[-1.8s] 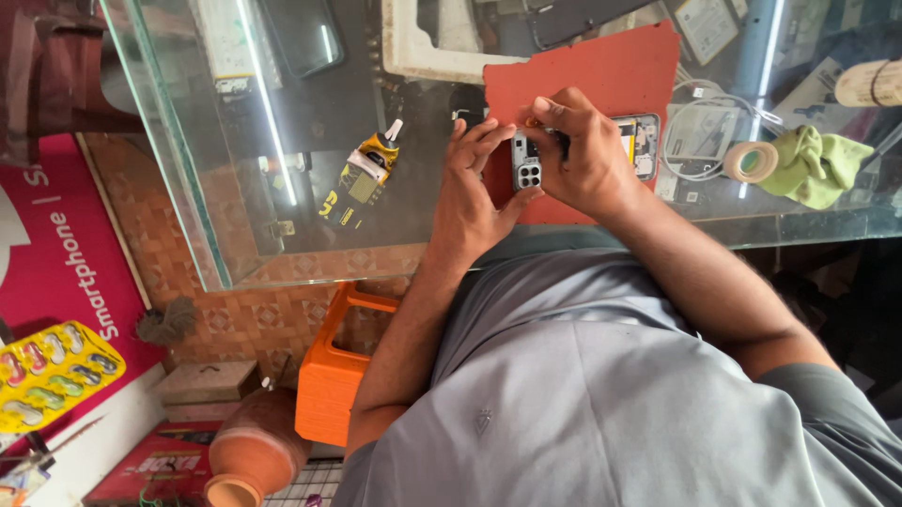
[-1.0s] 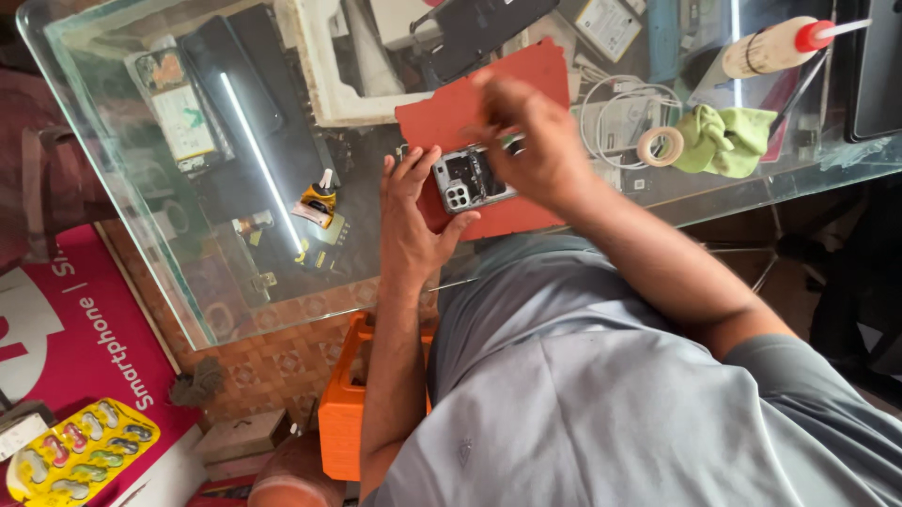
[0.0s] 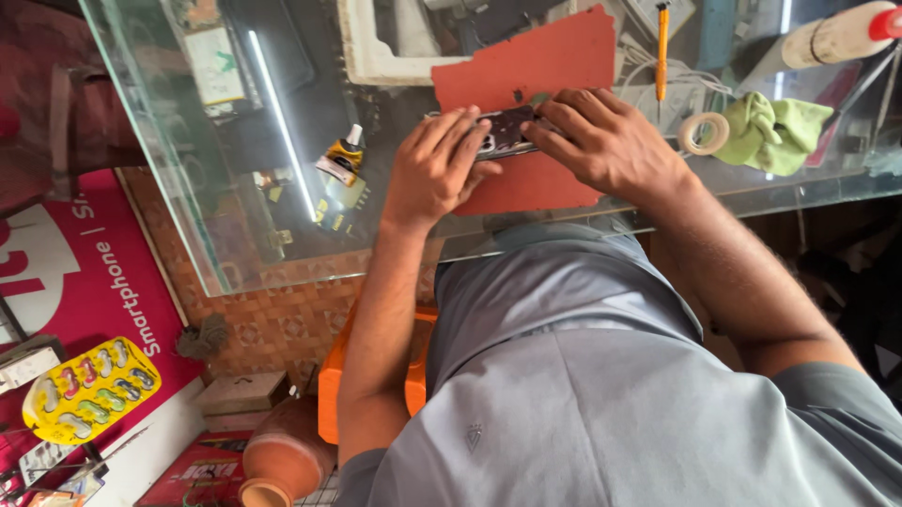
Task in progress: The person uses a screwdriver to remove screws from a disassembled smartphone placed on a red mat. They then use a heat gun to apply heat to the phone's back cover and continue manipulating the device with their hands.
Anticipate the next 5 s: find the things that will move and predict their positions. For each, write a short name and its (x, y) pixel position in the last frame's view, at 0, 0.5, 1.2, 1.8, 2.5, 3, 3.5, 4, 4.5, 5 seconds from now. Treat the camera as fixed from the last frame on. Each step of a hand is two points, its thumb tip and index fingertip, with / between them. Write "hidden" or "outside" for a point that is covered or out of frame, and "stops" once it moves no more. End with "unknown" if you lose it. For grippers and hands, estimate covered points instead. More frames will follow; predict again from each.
opened smartphone: (524, 130) (515, 130) (519, 157) (524, 171) (516, 159) (528, 150) (539, 157) (542, 155) (516, 145) (533, 143)
left hand: (503, 168)/(484, 121) (485, 131)/(483, 112) (485, 158)/(486, 127) (493, 184)/(489, 150) (509, 170)/(506, 131) (521, 164)/(523, 124) (533, 168)/(537, 125) (530, 167)/(538, 125) (529, 149)/(525, 124) (540, 149)/(543, 116)
right hand: (558, 146)/(530, 121) (547, 142)/(533, 118) (554, 168)/(558, 148) (567, 175)/(584, 148) (551, 169)/(580, 137) (543, 148)/(546, 155) (561, 154)/(566, 142) (552, 155)/(568, 148) (642, 136)/(650, 135) (689, 97)/(704, 88)

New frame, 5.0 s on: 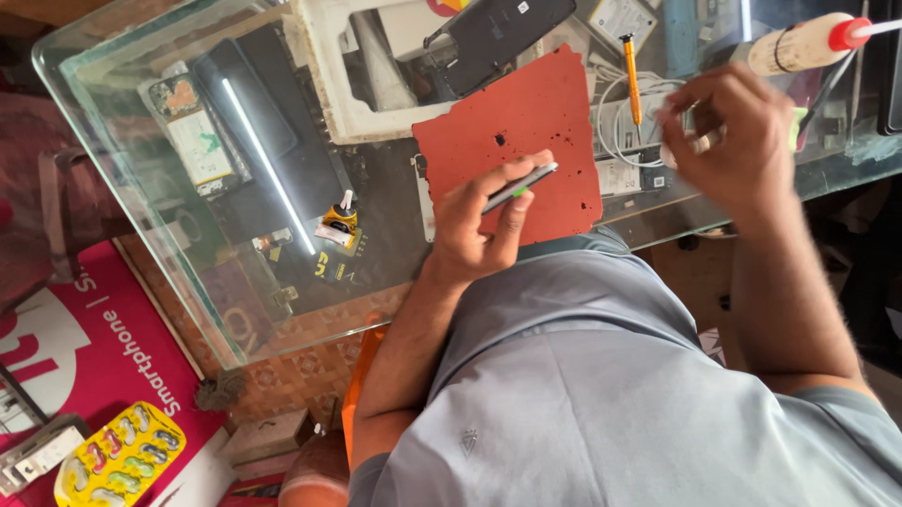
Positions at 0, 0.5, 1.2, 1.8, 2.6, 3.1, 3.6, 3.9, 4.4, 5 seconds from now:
left hand: (526, 191)/(524, 163) (538, 197)/(545, 156) (540, 192)/(547, 148) (539, 187)/(543, 147) (533, 182)/(531, 142) (534, 184)/(535, 145) (538, 194)/(534, 159) (529, 195)/(515, 183) (515, 194)/(516, 173) (513, 196)/(509, 170)
right hand: (662, 116)/(675, 106) (558, 185)/(560, 182) (561, 187)/(567, 181) (554, 185)/(561, 179) (547, 161)/(568, 172) (551, 173)/(555, 166) (550, 172)/(566, 163) (537, 190)/(542, 161) (540, 188)/(544, 167) (548, 200)/(541, 167)

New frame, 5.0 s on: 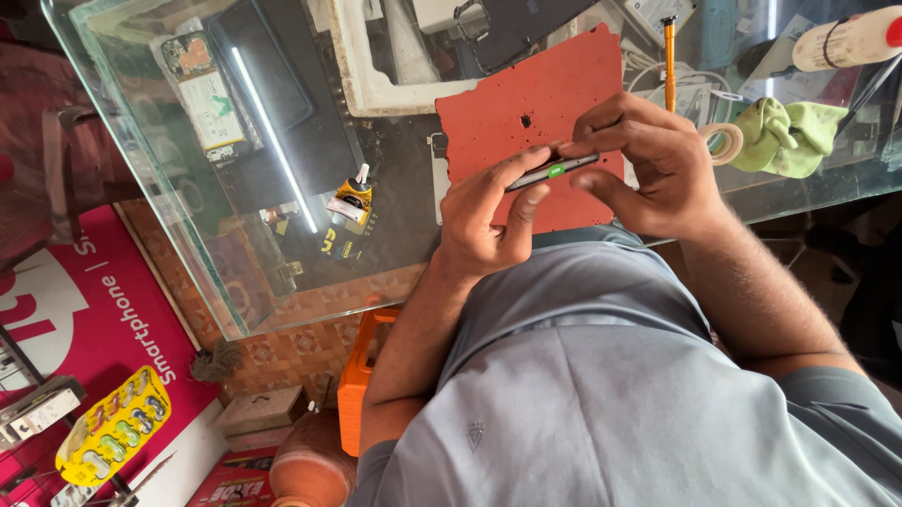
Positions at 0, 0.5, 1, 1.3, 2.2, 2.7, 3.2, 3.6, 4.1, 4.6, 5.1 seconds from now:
opened smartphone: (552, 170) (524, 165) (544, 150) (550, 158) (526, 165) (526, 165) (526, 165) (526, 165) (511, 170) stops
black phone back cover: (527, 23) (527, 23) (527, 23) (527, 23) (516, 19) (515, 19) (488, 11) (447, 16) (392, 43) (423, 50) (422, 58)
red mat: (533, 132) (533, 132) (533, 132) (533, 132) (533, 132) (533, 132) (533, 132) (525, 154) (527, 142) (537, 144) (537, 144)
left hand: (539, 181)/(538, 153) (467, 166)/(471, 149) (547, 206)/(542, 152) (539, 194)/(533, 156) (466, 59)/(431, 13) (479, 15)/(457, 13) outside (407, 35)/(400, 27) (378, 93)/(371, 89) (414, 112)/(387, 101) (481, 163)/(469, 160)
right hand: (574, 188)/(572, 153) (553, 190)/(548, 157) (569, 176)/(546, 144) (580, 167)/(564, 141) (528, 63)/(530, 58) (546, 67)/(540, 50) (566, 34)/(564, 32) (525, 92)/(503, 88) (500, 159)/(503, 145) (494, 147)/(502, 135) (496, 145)/(501, 132)

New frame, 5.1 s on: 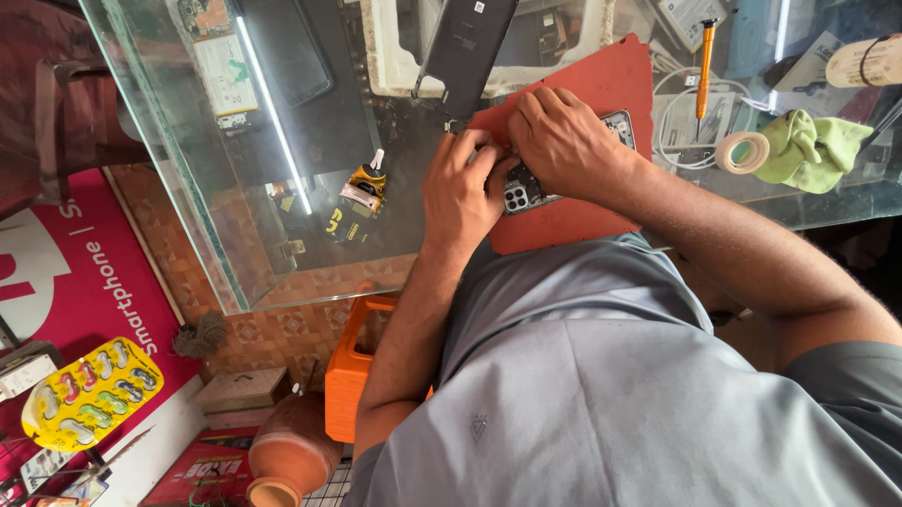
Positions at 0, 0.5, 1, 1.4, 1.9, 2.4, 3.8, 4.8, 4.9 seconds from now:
opened smartphone: (561, 169) (570, 167) (587, 155) stops
black phone back cover: (464, 46) (464, 46) (475, 37) (506, 56) (574, 191) (568, 214) (614, 187) (607, 165) (602, 171)
left hand: (511, 158)/(499, 155) (524, 155)/(514, 152) (492, 82)/(458, 57) (503, 77)/(481, 75) (550, 203)/(525, 198) (549, 221)/(536, 226) (566, 183)/(560, 208) (590, 134)/(592, 121) (578, 133)/(579, 123)
right hand: (526, 142)/(533, 130) (691, 29)/(670, 59) (816, 94)/(819, 85) (688, 99)/(712, 107) (606, 147)/(610, 128) (622, 147)/(633, 142) (741, 34)/(736, 50) (606, 173)/(636, 182) (602, 173)/(626, 183)

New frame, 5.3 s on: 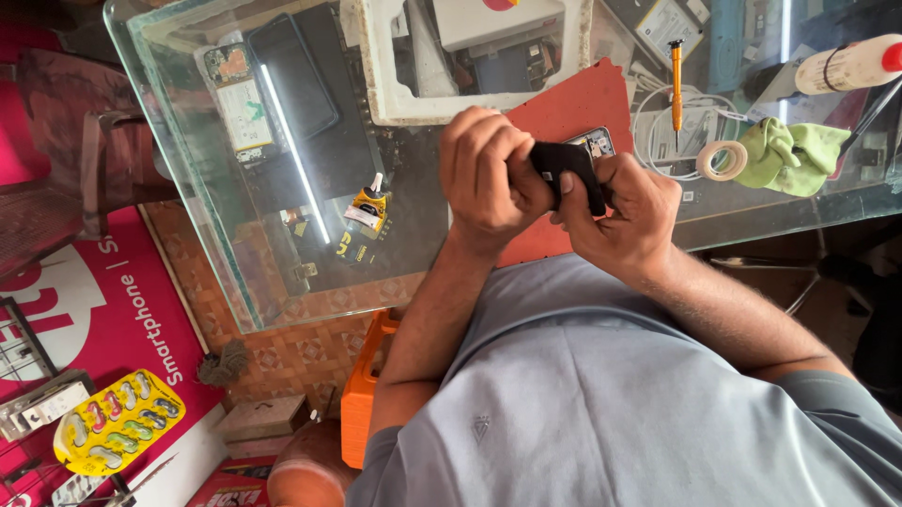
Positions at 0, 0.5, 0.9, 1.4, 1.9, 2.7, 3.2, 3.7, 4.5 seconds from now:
black phone back cover: (562, 172) (561, 164) (581, 146) (597, 139) (571, 157) (585, 158) (577, 149) (613, 160) (469, 181)
left hand: (518, 132)/(517, 131) (377, 119)/(387, 121) (373, 91)/(361, 108) (512, 174)/(490, 175) (482, 166)/(479, 169) (492, 164)/(485, 166) (477, 160)/(469, 165) (373, 128)/(362, 136) (466, 188)/(436, 114)
right hand: (565, 172)/(593, 191) (615, 160)/(634, 181) (656, 135)/(657, 150) (666, 143)/(667, 143) (630, 174)/(665, 197) (642, 169)/(667, 189) (628, 161)/(663, 190) (673, 159)/(685, 170) (727, 190)/(737, 188)

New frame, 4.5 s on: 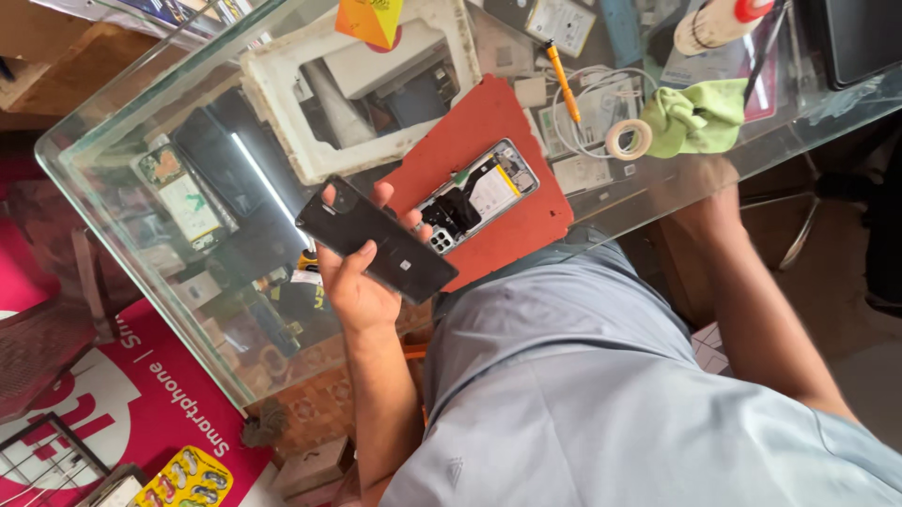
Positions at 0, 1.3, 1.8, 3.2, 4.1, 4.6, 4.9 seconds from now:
black phone back cover: (376, 241) (454, 268) (486, 274) (470, 248) stops
blue rotary tool: hidden (641, 271) (622, 301) (520, 279) stops
left hand: (371, 250)/(328, 187) (412, 237)/(423, 200) (436, 269)/(459, 200) (448, 259)/(474, 201) (458, 257)/(480, 194) (453, 252)/(489, 196) (454, 262)/(478, 189)
right hand: (647, 169)/(656, 164) (637, 259)/(630, 257) (618, 331)/(617, 271) (519, 301)/(529, 230) stops

